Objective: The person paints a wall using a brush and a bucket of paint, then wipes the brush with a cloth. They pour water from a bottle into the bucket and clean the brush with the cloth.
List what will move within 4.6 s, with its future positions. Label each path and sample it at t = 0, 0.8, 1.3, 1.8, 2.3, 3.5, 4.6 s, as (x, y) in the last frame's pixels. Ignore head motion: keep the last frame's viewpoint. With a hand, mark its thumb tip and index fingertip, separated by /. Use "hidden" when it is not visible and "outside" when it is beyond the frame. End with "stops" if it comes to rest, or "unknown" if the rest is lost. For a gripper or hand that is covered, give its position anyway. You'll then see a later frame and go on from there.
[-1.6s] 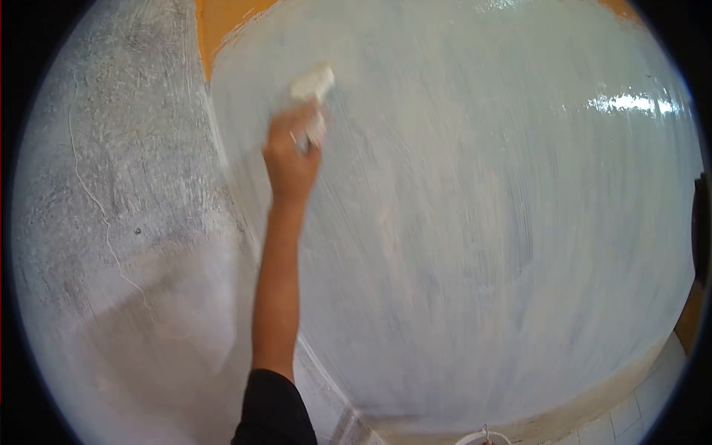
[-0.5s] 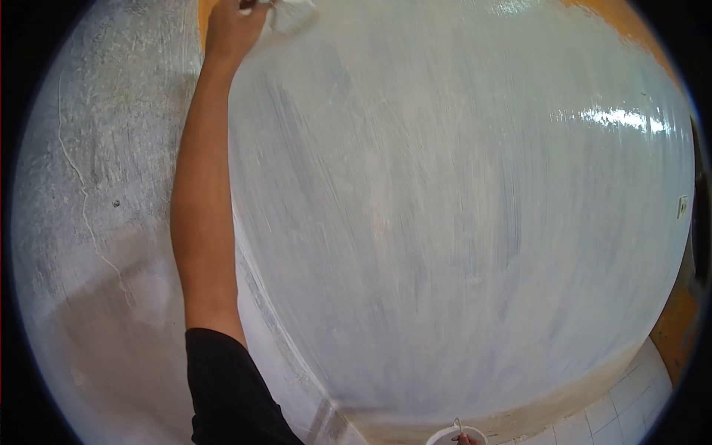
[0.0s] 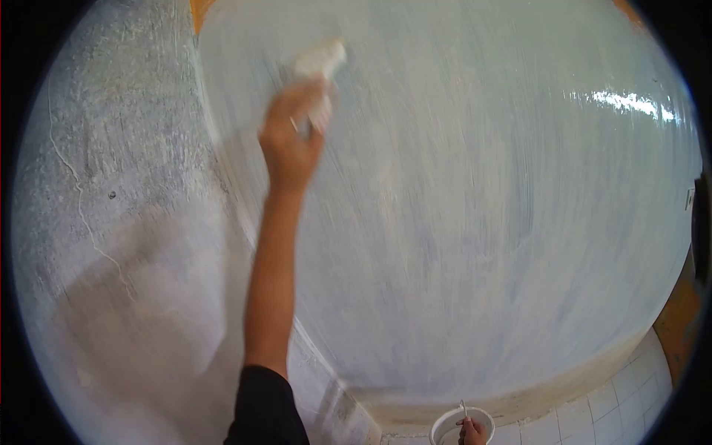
white paintbrush: (322, 76) (393, 347) (322, 244) (389, 371) (466, 427) (490, 434) (447, 358)
small paint bucket with handle: (459, 429) (454, 441) (449, 443) (467, 435) (500, 429) (502, 442) (493, 428)
left hand: (323, 103)/(322, 88) (379, 361)/(389, 350) (326, 280)/(326, 276) (390, 390)/(390, 389) (455, 434)/(452, 429) (488, 434)/(485, 429) (438, 370)/(442, 357)
right hand: (466, 419)/(458, 424) (461, 425)/(453, 432) (462, 428)/(453, 436) (477, 421)/(469, 430) (508, 420)/(499, 431) (514, 428)/(507, 441) (503, 412)/(494, 421)

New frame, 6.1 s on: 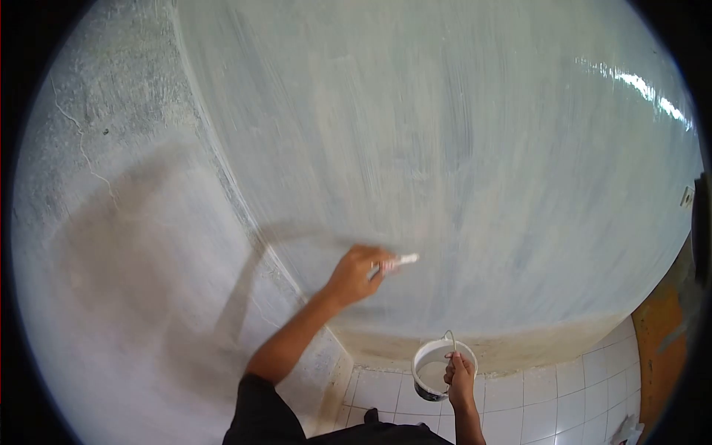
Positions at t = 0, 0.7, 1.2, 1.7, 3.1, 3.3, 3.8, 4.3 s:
white paintbrush: (398, 263) (342, 5) (426, 240) (450, 280) (386, 223) (405, 285) (387, 75) hidden
small paint bucket with handle: (442, 370) (472, 385) (463, 385) (462, 387) (452, 389) (451, 386) (444, 368) (446, 357)
left hand: (386, 269)/(394, 258) (336, 27)/(339, 6) (427, 275)/(435, 269) (444, 292)/(450, 284) (385, 258)/(388, 256) (395, 297)/(401, 291) (381, 65)/(383, 53) unknown
right hand: (458, 352)/(448, 358) (482, 368)/(473, 373) (479, 370)/(471, 374) (472, 371)/(464, 376) (464, 371)/(455, 375) (460, 368)/(451, 373) (456, 361)/(448, 367) (460, 353)/(453, 355)

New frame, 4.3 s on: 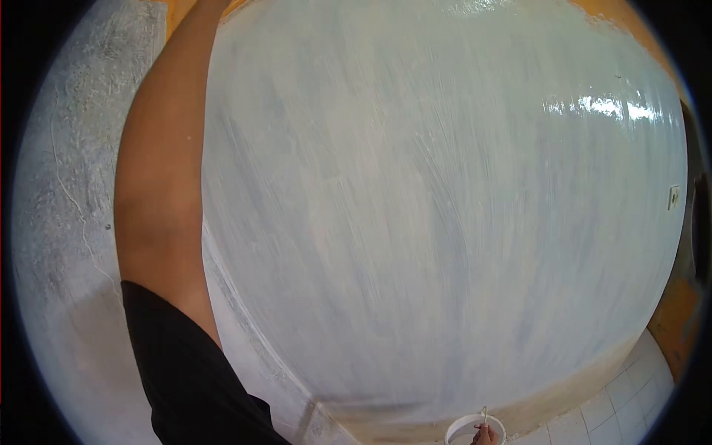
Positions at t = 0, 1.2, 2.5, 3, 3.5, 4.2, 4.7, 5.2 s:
white paintbrush: hidden (384, 407) (395, 377) (413, 412) (409, 357) (425, 394) outside outside
small paint bucket with handle: (474, 432) outside outside outside outside outside outside outside
left hand: outside (385, 424)/(389, 419) (404, 397)/(402, 396) (409, 429)/(414, 418) (397, 376)/(409, 363) (429, 412)/(430, 409) outside outside
right hand: (487, 425)/(480, 428) (476, 444)/outside outside outside (491, 444)/outside outside outside outside

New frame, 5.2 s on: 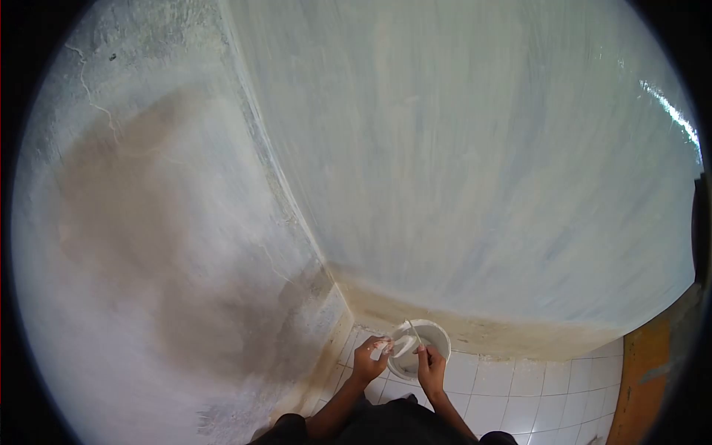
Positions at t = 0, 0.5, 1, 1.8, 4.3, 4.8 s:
white paintbrush: (398, 346) (364, 326) (369, 304) (369, 281) hidden (250, 70)
small paint bucket with handle: (417, 349) (372, 340) (353, 317) (366, 301) hidden (383, 318)
left hand: (389, 347)/(389, 341) (365, 329)/(367, 323) (363, 304)/(364, 299) (362, 286)/(363, 280) unknown
right hand: (422, 348)/(416, 353) (379, 330)/(378, 339) (366, 301)/(365, 312) (394, 289)/(381, 298) unknown

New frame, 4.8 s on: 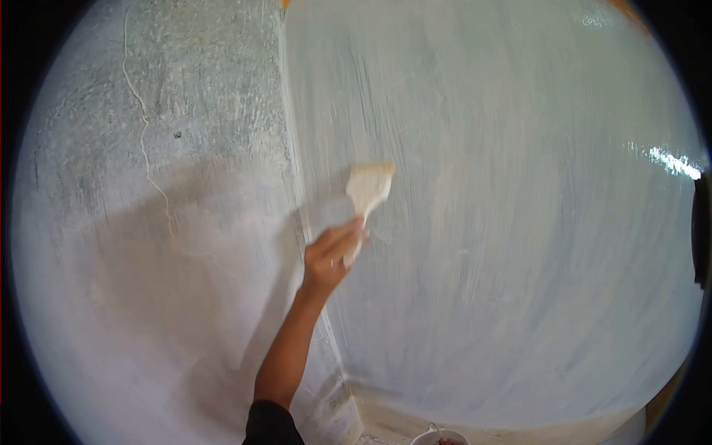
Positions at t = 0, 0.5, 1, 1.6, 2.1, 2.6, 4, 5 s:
white paintbrush: (365, 202) (363, 296) (354, 89) (350, 100) (347, 110) (375, 362) hidden (390, 349)
small paint bucket with handle: (438, 438) (433, 441) (421, 434) (425, 428) (424, 441) (413, 443) hidden outside
left hand: (357, 240)/(359, 233) (347, 301)/(357, 288) (337, 71)/(339, 59) outside (351, 148)/(351, 134) (376, 384)/(376, 382) unknown
right hand: (441, 440)/(437, 444) (442, 434)/(436, 439) (429, 423)/(423, 428) (434, 421)/(426, 425) (438, 430)/(430, 433) (430, 428)/(421, 432) unknown

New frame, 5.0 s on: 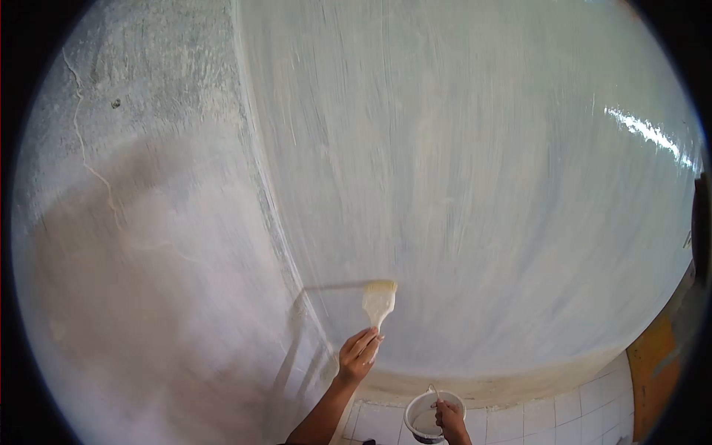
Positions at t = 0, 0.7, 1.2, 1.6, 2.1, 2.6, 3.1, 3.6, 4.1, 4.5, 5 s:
white paintbrush: (377, 313) (387, 272) (391, 333) (370, 265) (377, 346) (412, 390) (433, 392) (436, 383) (424, 376) (430, 415) (379, 339)
small paint bucket with handle: (433, 416) (433, 420) (437, 413) (441, 409) (448, 403) (442, 396) (443, 399) (440, 399) (437, 398) (441, 401) (449, 407)
left hand: (379, 337)/(378, 336) (392, 306)/(389, 305) (383, 355)/(394, 344) (365, 301)/(373, 293) (376, 368)/(378, 364) (405, 395)/(406, 389) (428, 395)/(431, 389) (432, 387)/(436, 381) (418, 379)/(421, 374) (424, 420)/(428, 410) (354, 348)/(374, 328)
right hand: (440, 400)/(433, 407) (443, 403)/(437, 411) (446, 398)/(440, 404) (453, 397)/(447, 403) (460, 394)/(452, 401) (459, 390)/(451, 400) (459, 389)/(451, 400) (460, 386)/(450, 398) (461, 387)/(450, 398) (467, 390)/(454, 400) (468, 390)/(456, 401)

